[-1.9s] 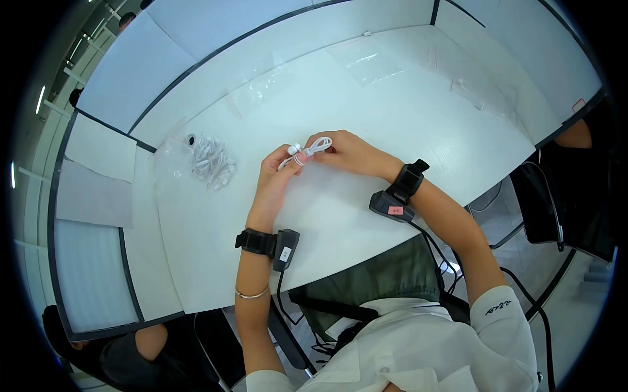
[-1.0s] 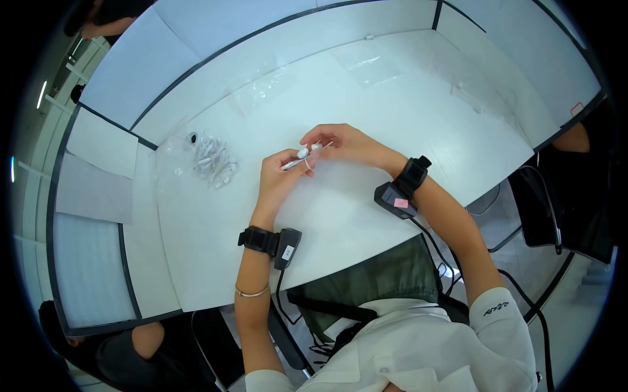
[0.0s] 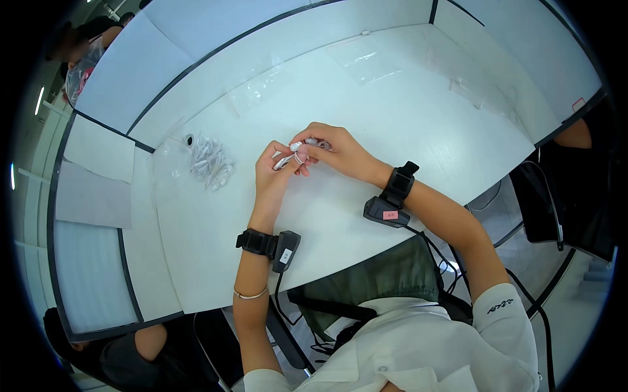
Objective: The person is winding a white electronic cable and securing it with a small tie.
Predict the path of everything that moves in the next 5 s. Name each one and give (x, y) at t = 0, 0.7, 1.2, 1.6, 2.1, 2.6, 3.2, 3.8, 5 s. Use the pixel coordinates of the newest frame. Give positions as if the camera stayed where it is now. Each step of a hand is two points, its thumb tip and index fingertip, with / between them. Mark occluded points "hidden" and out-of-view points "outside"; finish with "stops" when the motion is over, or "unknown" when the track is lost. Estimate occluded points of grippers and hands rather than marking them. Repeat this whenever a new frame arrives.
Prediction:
left hand: (303, 151)/(294, 158) (303, 154)/(295, 153) (299, 158)/(290, 149) (298, 162)/(297, 155) (290, 154)/(290, 149) (289, 149)/(292, 147) (292, 150)/(292, 144) (291, 151)/(292, 155) (300, 153)/(293, 149)

